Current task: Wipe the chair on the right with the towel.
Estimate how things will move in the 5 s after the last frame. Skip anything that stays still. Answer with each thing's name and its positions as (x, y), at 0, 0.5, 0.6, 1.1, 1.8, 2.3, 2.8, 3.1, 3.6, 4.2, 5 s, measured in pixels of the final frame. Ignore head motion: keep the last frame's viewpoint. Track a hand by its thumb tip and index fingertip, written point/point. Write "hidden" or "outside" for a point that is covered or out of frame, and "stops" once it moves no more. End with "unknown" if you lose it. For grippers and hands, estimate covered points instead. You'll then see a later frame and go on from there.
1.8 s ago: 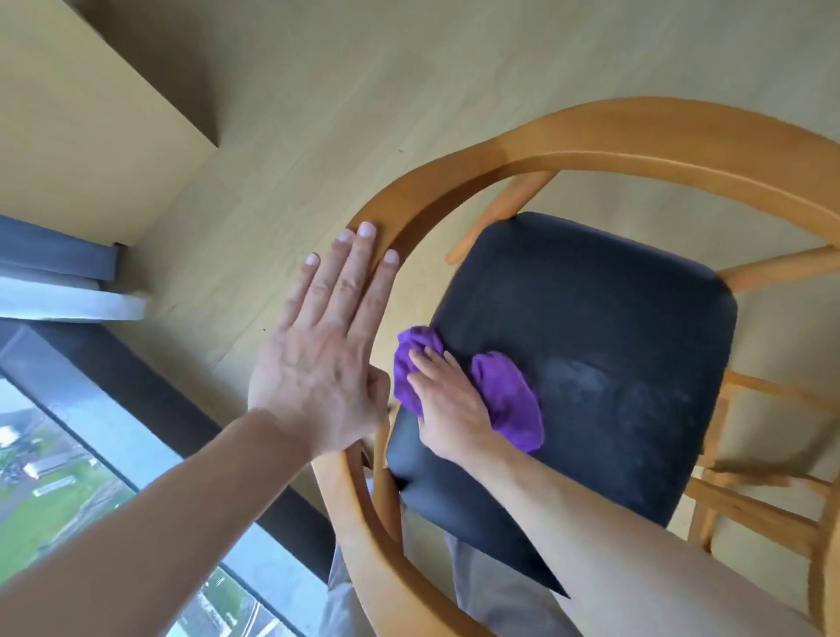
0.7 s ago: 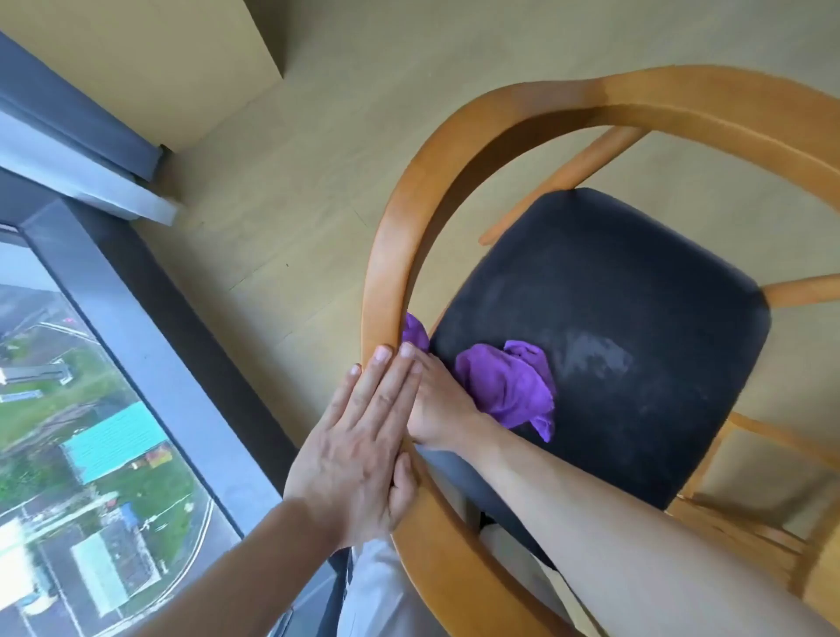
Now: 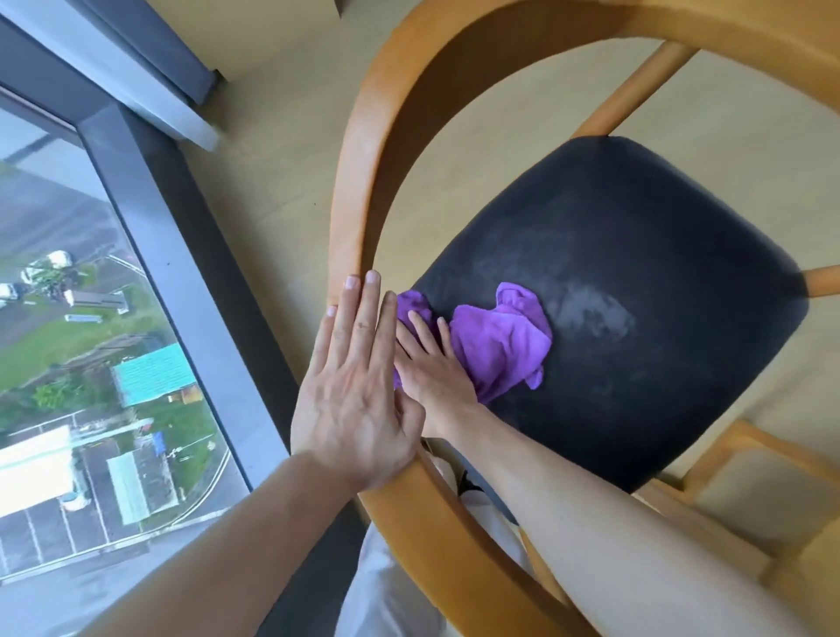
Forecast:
purple towel: (483, 344) (490, 340) (492, 345) (537, 400) (525, 411) (536, 430) (493, 374) (553, 417) (498, 380) (491, 343) (546, 271)
left hand: (407, 379)/(387, 294) (410, 379)/(389, 300) (410, 379)/(386, 299) (404, 383)/(374, 295) (442, 455)/(420, 371) (444, 454)/(423, 381) (453, 450)/(432, 380) (437, 391)/(449, 313) (427, 368)/(453, 311) (433, 375)/(480, 317) (434, 373)/(486, 309)
right hand: (388, 383)/(385, 331) (431, 412)/(415, 393) (424, 416)/(408, 392) (547, 489)/(540, 483) (529, 518)/(523, 511) (569, 530)/(566, 535) (468, 434)/(450, 373) (529, 446)/(518, 422) (471, 420)/(478, 380) (475, 375)/(486, 346) (547, 279)/(571, 256)

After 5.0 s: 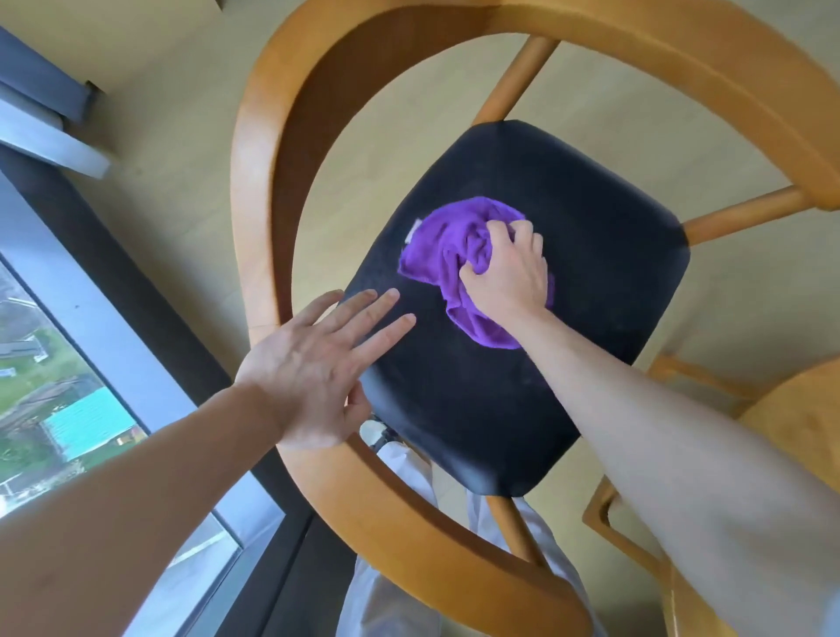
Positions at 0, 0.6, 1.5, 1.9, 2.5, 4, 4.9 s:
purple towel: (466, 263) (496, 276) (514, 390) (527, 351) (564, 354) (476, 347) (448, 227)
left hand: (369, 386)/(408, 315) (451, 352)/(455, 272) (463, 356)/(440, 279) (461, 383)/(464, 294) (499, 391)/(508, 306) (426, 322)/(435, 245) (324, 336)/(361, 302)
right hand: (468, 270)/(486, 245) (496, 288)/(517, 268) (537, 404)/(536, 388) (505, 392)/(530, 355) (554, 397)/(581, 369) (450, 384)/(465, 354) (447, 227)/(475, 207)

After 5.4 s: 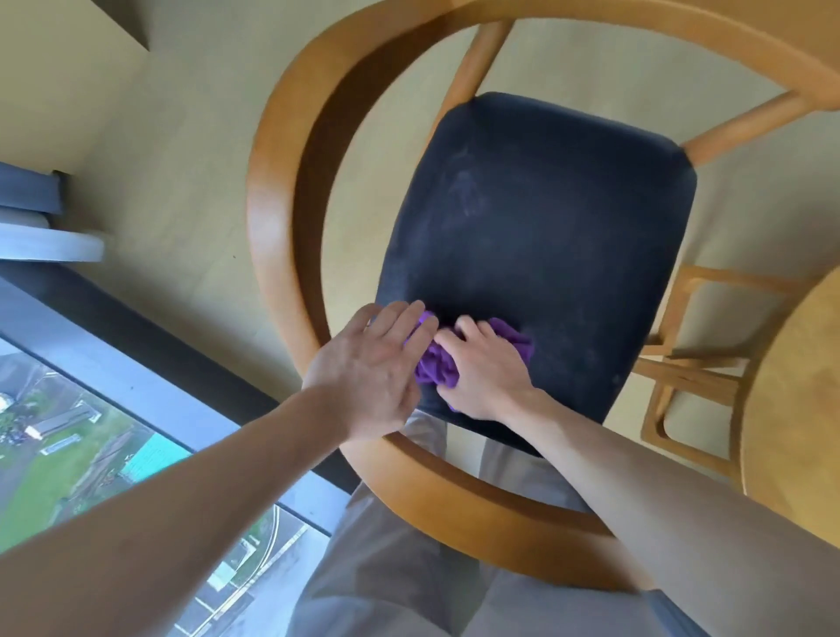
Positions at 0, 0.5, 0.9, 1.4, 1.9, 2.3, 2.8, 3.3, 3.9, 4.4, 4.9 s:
purple towel: (462, 348) (557, 429) (554, 340) (579, 380) (577, 437) (423, 379) (533, 428) (490, 384) (443, 249) (454, 412) (478, 519)
left hand: (409, 379)/(417, 321) (494, 436)/(488, 393) (547, 472)/(540, 426) (543, 472)/(533, 430) (522, 476)/(509, 438) (491, 480)/(463, 433) (495, 483)/(466, 447) (437, 408)/(419, 359) (402, 394)/(393, 347) (439, 403)/(415, 317) (394, 514)/(415, 485)
right hand: (444, 379)/(442, 348) (584, 450)/(577, 419) (571, 364)/(577, 323) (592, 390)/(584, 355) (603, 454)/(592, 445) (443, 411)/(421, 369) (538, 415)/(523, 409) (518, 418)/(502, 395) (449, 296)/(439, 266) (459, 447)/(438, 377) (515, 528)/(515, 476)

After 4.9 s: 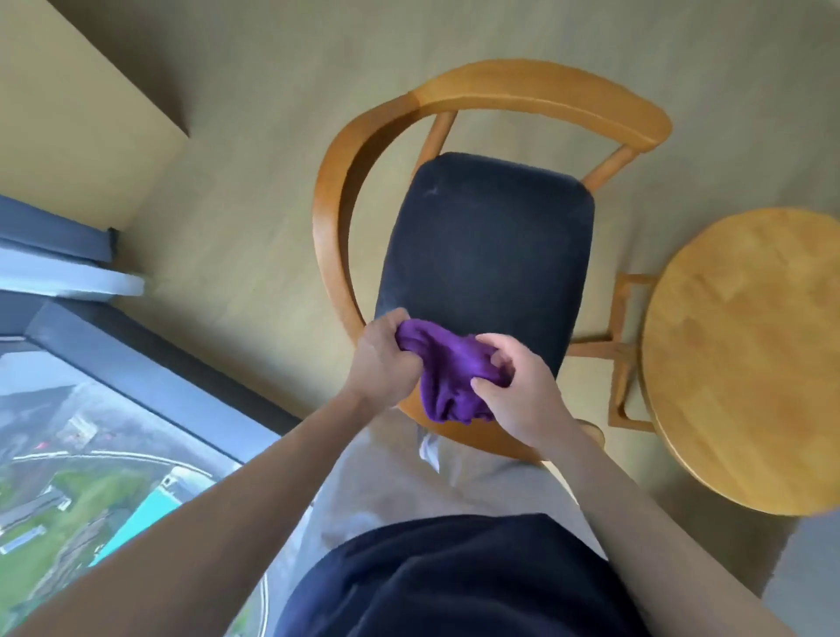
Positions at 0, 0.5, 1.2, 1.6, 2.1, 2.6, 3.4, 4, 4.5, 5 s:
purple towel: (450, 368) (497, 388) (430, 431) (571, 448) (549, 456) (537, 452) (527, 422) (516, 426) (492, 416) (502, 424)
left hand: (404, 352)/(414, 349) (470, 401)/(466, 379) (433, 402)/(430, 417) (591, 405)/(616, 419) (487, 400)/(518, 413) (457, 454)/(492, 453) (420, 389)/(431, 371) (384, 401)/(449, 384) stops
right hand: (473, 380)/(471, 350) (515, 413)/(534, 403) (475, 489)/(480, 478) (607, 553)/(608, 555) (521, 509)/(540, 518) (529, 499)/(546, 477) (579, 413)/(607, 436) (575, 409)/(610, 433) (522, 392)/(560, 408) (509, 374)/(551, 392)

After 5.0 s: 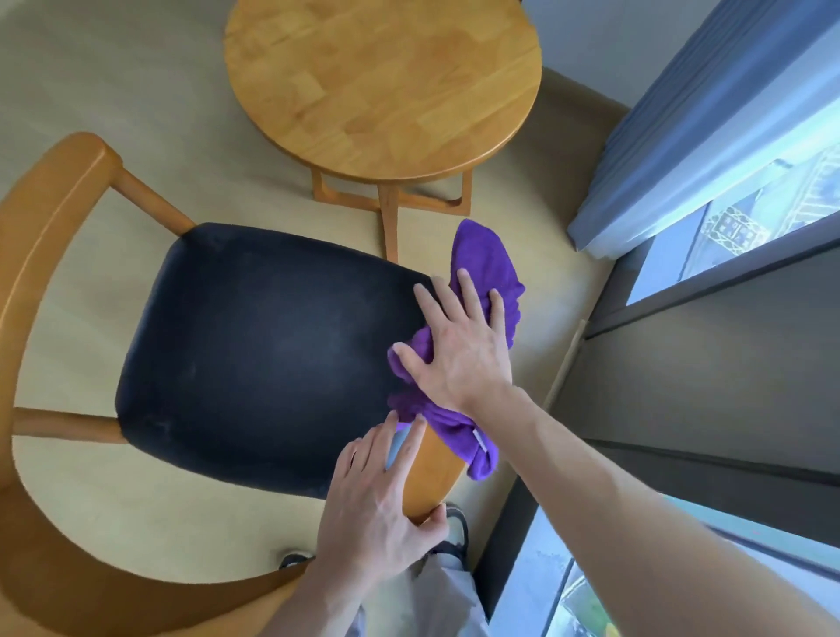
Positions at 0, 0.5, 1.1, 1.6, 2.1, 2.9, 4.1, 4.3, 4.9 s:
purple towel: (466, 344) (459, 324) (461, 358) (428, 426) (443, 443) (444, 446) (371, 506) (420, 458) (351, 519)
left hand: (443, 510)/(414, 417) (442, 506)/(415, 412) (444, 506)/(410, 426) (381, 546)/(340, 527) (378, 554)/(346, 533) (368, 558)/(336, 532) outside/(207, 539) outside/(211, 529) outside/(200, 539)
right hand: (401, 336)/(424, 283) (430, 286)/(475, 229) (428, 325)/(472, 264) (402, 406)/(454, 348) (376, 479)/(438, 417) (373, 464)/(436, 404) (351, 479)/(417, 422) (381, 437)/(437, 381) (325, 502)/(387, 462)

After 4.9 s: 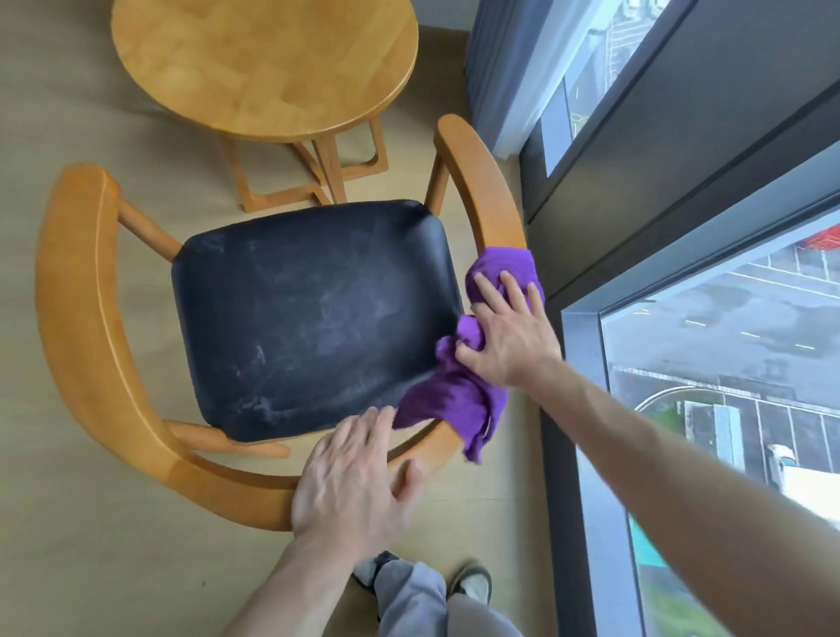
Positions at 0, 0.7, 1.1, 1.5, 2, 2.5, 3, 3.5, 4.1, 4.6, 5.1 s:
purple towel: (475, 352) (477, 365) (462, 385) (467, 347) (455, 407) (431, 429) (432, 416) (395, 452) (379, 463) (380, 445) (290, 486)
left hand: (413, 458)/(384, 409) (410, 456)/(381, 398) (411, 464)/(390, 415) (413, 474)/(399, 432) (410, 464)/(402, 415) (405, 468)/(404, 414) (310, 481)/(326, 430) (306, 488)/(324, 437) (290, 500)/(321, 443) (197, 457)/(230, 429) (199, 456)/(206, 440)
right hand: (456, 340)/(473, 310) (458, 346)/(471, 298) (437, 376)/(484, 333) (469, 322)/(525, 306) (446, 375)/(447, 391) (415, 427)/(416, 428) (435, 411)/(433, 413) (429, 423)/(436, 433) (401, 449)/(422, 462) (373, 438)/(414, 468) (322, 478)/(382, 480)

